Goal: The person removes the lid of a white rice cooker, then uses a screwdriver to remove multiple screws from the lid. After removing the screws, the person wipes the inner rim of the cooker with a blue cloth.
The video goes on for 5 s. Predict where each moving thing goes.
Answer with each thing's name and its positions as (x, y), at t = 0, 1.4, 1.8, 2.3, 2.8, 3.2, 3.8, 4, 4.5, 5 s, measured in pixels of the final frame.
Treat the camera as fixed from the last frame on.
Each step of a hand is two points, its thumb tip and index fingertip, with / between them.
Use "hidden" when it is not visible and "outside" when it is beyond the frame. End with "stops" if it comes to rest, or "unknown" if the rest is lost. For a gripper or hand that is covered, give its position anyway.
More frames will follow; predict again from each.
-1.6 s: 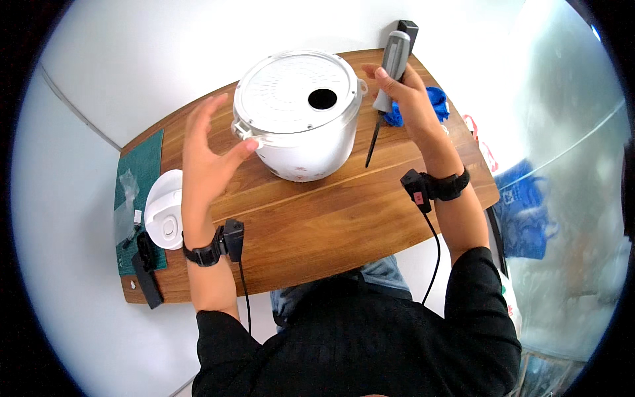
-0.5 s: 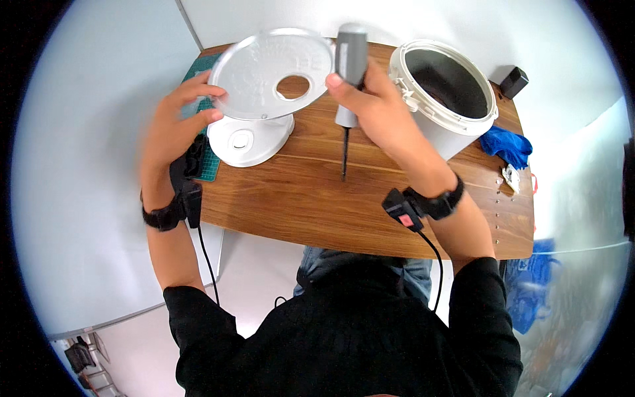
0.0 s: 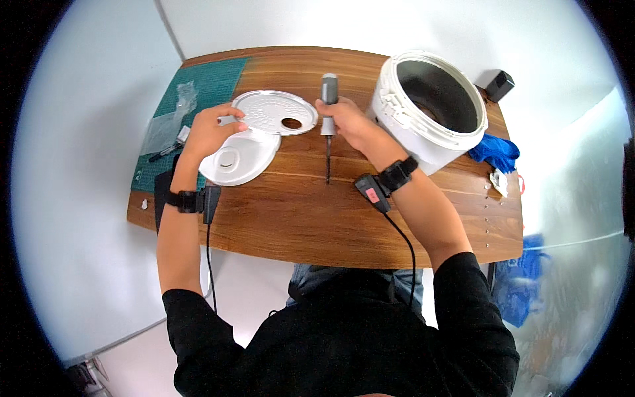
white rice cooker body: (429, 109) (429, 109) (429, 109) (429, 109) (429, 109) (429, 109) (409, 94) (403, 89) (398, 81) (397, 80)
gray-handled screwdriver: (328, 116) (436, 195) (439, 168) (440, 164) (450, 171) stops
blue cloth: (494, 152) (494, 152) (494, 152) (494, 152) (490, 144) (535, 106) (479, 97) (470, 91) (456, 106) (450, 108)
left hand: (244, 127)/(240, 117) (421, 210)/(429, 194) (432, 204)/(435, 193) (440, 205)/(437, 192) (448, 210)/(459, 192) (395, 134)/(413, 96) (404, 127)/(394, 101) (406, 123)/(395, 101) (401, 128)/(399, 99) (406, 132)/(400, 102)
right hand: (312, 99)/(315, 109) (434, 203)/(429, 195) (433, 178)/(430, 169) (482, 149)/(473, 126) (477, 147)/(464, 125) (521, 99)/(534, 75) (459, 112)/(466, 66) (453, 108)/(457, 65) (436, 127)/(439, 84) (436, 130)/(434, 102)

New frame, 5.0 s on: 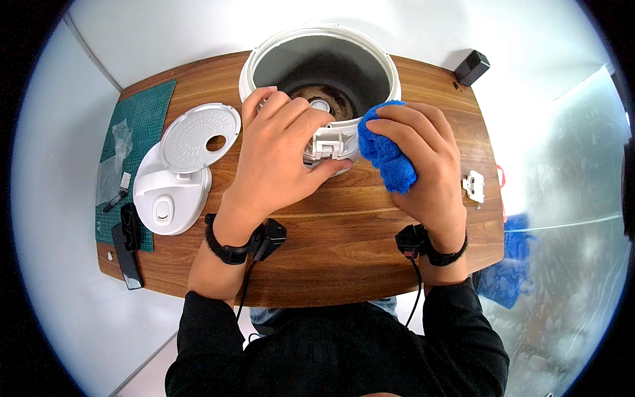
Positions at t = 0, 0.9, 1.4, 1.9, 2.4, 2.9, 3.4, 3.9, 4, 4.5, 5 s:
blue cloth: (387, 147) (368, 142) (384, 125) (375, 130) (427, 103) (429, 113) (394, 153) (414, 145) (413, 147) (377, 163) (404, 142)
left hand: (341, 162)/(327, 127) (333, 161)/(332, 130) (347, 161)/(334, 133) (332, 156)/(326, 133) (329, 156)/(319, 136) (328, 150)/(319, 136) (325, 155)/(318, 135) (327, 154)/(318, 134) (328, 156)/(319, 134) (332, 155)/(320, 134) (326, 154)/(317, 135)
right hand: (380, 158)/(372, 124) (380, 176)/(360, 125) (387, 150)/(381, 117) (367, 159)/(355, 126) (407, 129)/(394, 96) (397, 139)/(391, 102) (375, 164)/(357, 141) (391, 161)/(374, 131) (395, 162)/(381, 127) (375, 175)/(358, 147) (407, 162)/(394, 128)

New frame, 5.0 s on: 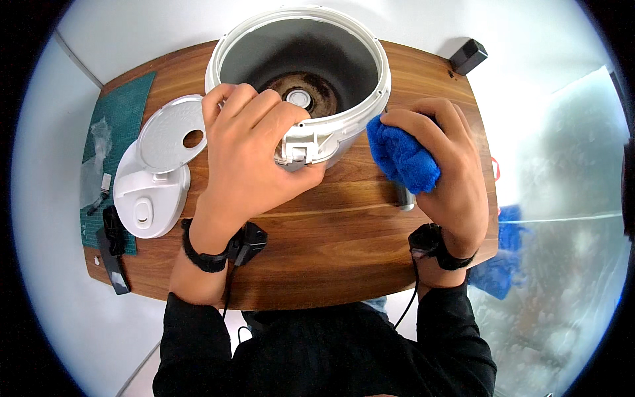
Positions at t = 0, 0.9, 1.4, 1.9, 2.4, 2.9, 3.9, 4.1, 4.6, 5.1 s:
blue cloth: (402, 154) (392, 146) (360, 169) (353, 166) (358, 160) (353, 165) (388, 160) (363, 159) (400, 162) (354, 184)
left hand: (309, 150)/(298, 128) (313, 152)/(300, 128) (313, 150)/(298, 127) (319, 153)/(303, 125) (319, 150)/(308, 121) (328, 151)/(313, 120) (326, 148)/(312, 122) (331, 146)/(310, 120) (325, 148)/(313, 123) (304, 164)/(338, 114)
right hand: (399, 159)/(386, 121) (384, 147)/(385, 113) (359, 170)/(345, 127) (349, 171)/(325, 133) (370, 177)/(324, 131) (367, 178)/(322, 132) (404, 173)/(354, 128) (380, 170)/(318, 131) (406, 173)/(370, 131) (351, 192)/(332, 151)

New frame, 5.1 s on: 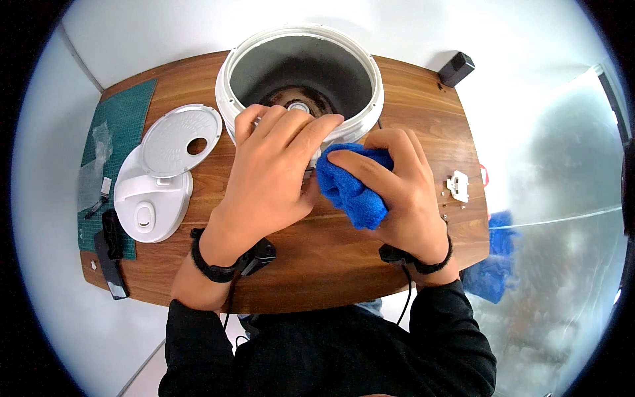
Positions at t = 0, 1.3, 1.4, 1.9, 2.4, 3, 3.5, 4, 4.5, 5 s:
blue cloth: (352, 187) (376, 161) (386, 148) (389, 142) (385, 147) (381, 146) (374, 152) (365, 156) (376, 152) (408, 139)
left hand: (305, 170)/(338, 124) (298, 165)/(327, 127) (298, 164)/(327, 126) (283, 167)/(309, 137) (310, 160)/(312, 134) (313, 158)/(318, 132) (318, 154)/(313, 80) (318, 155)/(314, 75) (325, 152)/(331, 82) (302, 159)/(302, 137)
right hand: (349, 195)/(333, 157) (372, 168)/(366, 132) (379, 156)/(375, 122) (382, 149)/(375, 117) (379, 154)/(385, 117) (369, 153)/(369, 115) (367, 159)/(359, 118) (363, 163)/(343, 122) (376, 159)/(349, 118) (406, 149)/(385, 106)

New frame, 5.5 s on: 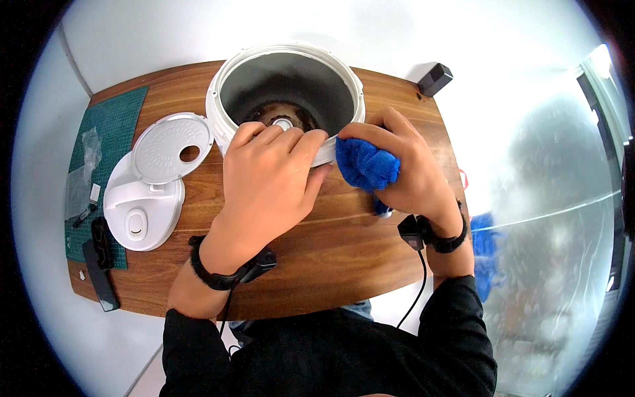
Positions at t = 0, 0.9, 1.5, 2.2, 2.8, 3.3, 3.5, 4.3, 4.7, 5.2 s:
blue cloth: (367, 164) (384, 116) (354, 166) (370, 160) (363, 158) (372, 132) (370, 140) (340, 190) (355, 178) (338, 188)
left hand: (318, 167)/(318, 138) (323, 167)/(315, 144) (308, 165)/(310, 142) (301, 167)/(301, 147) (299, 167)/(296, 149) (293, 170)/(288, 154) (296, 170)/(291, 150) (297, 174)/(298, 146) (289, 173)/(317, 136) (283, 170)/(324, 136)
right hand: (367, 177)/(344, 134) (386, 118)/(358, 99) (348, 177)/(334, 135) (361, 164)/(354, 134) (358, 161)/(348, 136) (363, 138)/(360, 106) (363, 146)/(360, 112) (338, 193)/(333, 159) (348, 185)/(342, 151) (333, 192)/(323, 160)

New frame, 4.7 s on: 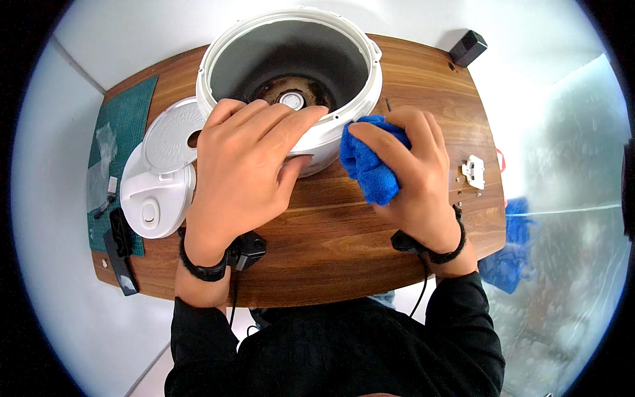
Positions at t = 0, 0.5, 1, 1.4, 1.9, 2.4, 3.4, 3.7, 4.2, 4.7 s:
blue cloth: (371, 161) (350, 174) (348, 178) (341, 178) (389, 149) (384, 142) (389, 131) (383, 138) (383, 136) (401, 125)
left hand: (295, 156)/(322, 112) (287, 153)/(329, 112) (290, 154)/(335, 111) (294, 152)/(332, 109) (296, 165)/(304, 107) (319, 159)/(319, 122) (302, 160)/(279, 141) stops
right hand: (365, 168)/(353, 130) (345, 178)/(329, 141) (348, 183)/(326, 141) (347, 179)/(322, 139) (384, 156)/(370, 120) (376, 150)/(363, 114) (377, 140)/(371, 107) (373, 147)/(365, 115) (374, 142)/(366, 111) (382, 137)/(381, 96)

